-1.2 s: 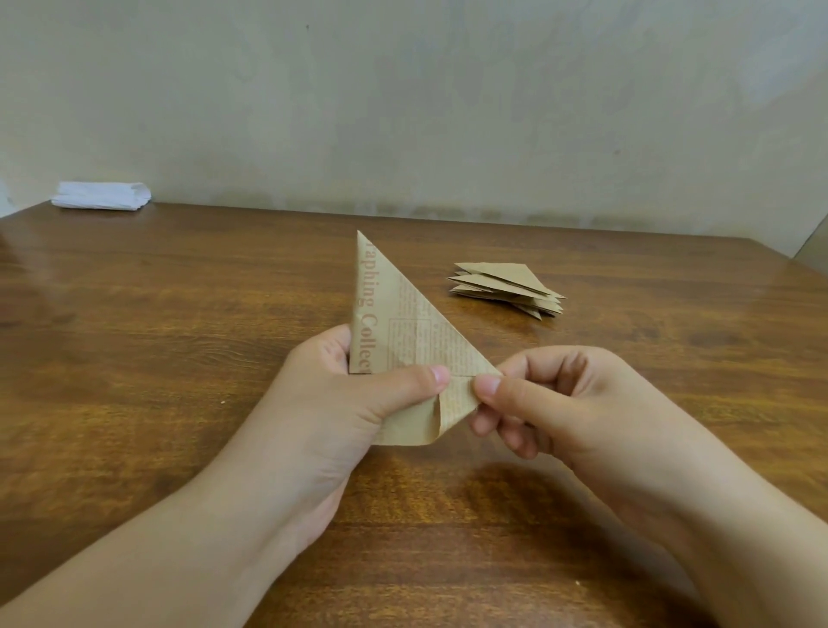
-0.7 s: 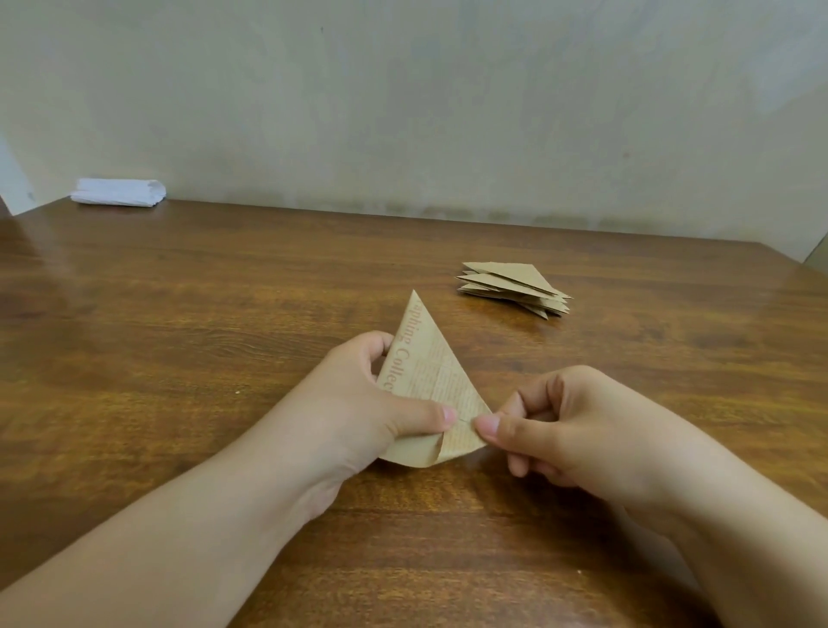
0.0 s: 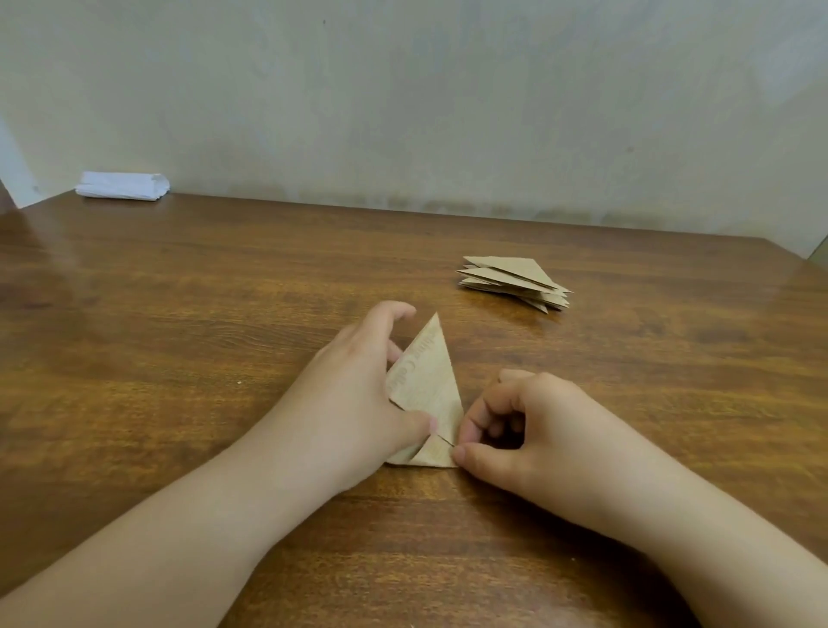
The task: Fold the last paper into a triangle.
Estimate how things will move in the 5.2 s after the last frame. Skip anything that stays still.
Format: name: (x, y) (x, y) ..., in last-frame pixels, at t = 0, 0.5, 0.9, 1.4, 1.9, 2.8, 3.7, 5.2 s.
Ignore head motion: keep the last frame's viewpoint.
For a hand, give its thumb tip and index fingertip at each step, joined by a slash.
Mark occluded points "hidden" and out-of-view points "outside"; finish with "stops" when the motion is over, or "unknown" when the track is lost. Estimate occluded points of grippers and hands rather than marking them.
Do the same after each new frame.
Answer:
folded brown printed paper: (427, 395) (433, 381) (429, 411) (429, 411) (430, 415) (414, 416) (434, 390) (441, 392)
left hand: (451, 416)/(433, 301) (461, 433)/(442, 447) (436, 463)/(448, 454) (433, 463)/(438, 453) (415, 465)/(425, 462) (378, 392)/(423, 382) (370, 388)/(441, 388) (428, 382)/(420, 343)
right hand: (441, 450)/(456, 454) (442, 459)/(449, 458) (439, 458)/(449, 457) (429, 459)/(450, 468) (457, 459)/(469, 464) (441, 478)/(430, 443) (452, 418)/(472, 445) (461, 403)/(478, 398)

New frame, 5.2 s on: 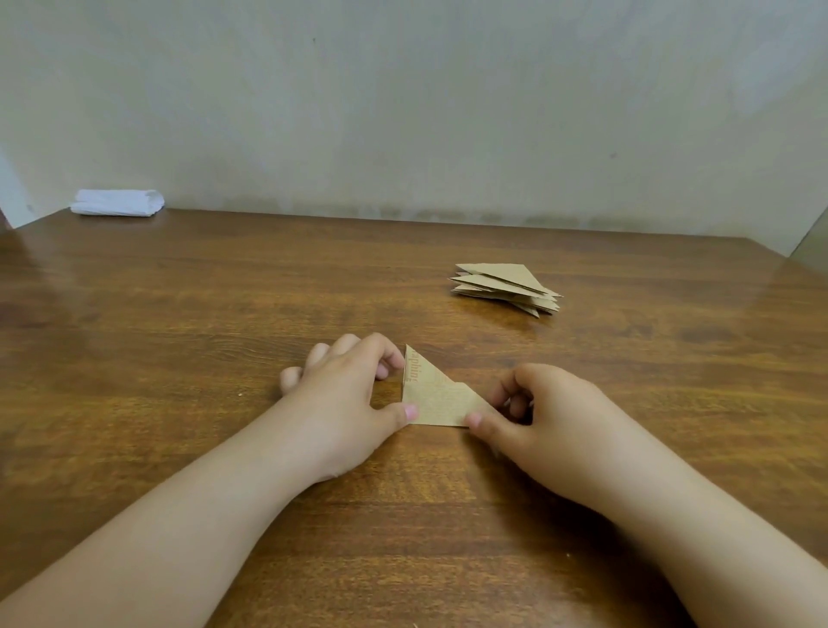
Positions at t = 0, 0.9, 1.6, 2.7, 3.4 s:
folded brown printed paper: (436, 398) (423, 436) (440, 431) (436, 432) (513, 284)
left hand: (423, 388)/(415, 350) (398, 381)/(426, 397) (440, 447)/(444, 424) (389, 465)/(411, 422) (390, 324)/(386, 304)
right hand: (456, 407)/(473, 402) (503, 428)/(438, 426) (469, 445)/(483, 452) (490, 393)/(511, 410) (560, 301)/(557, 280)

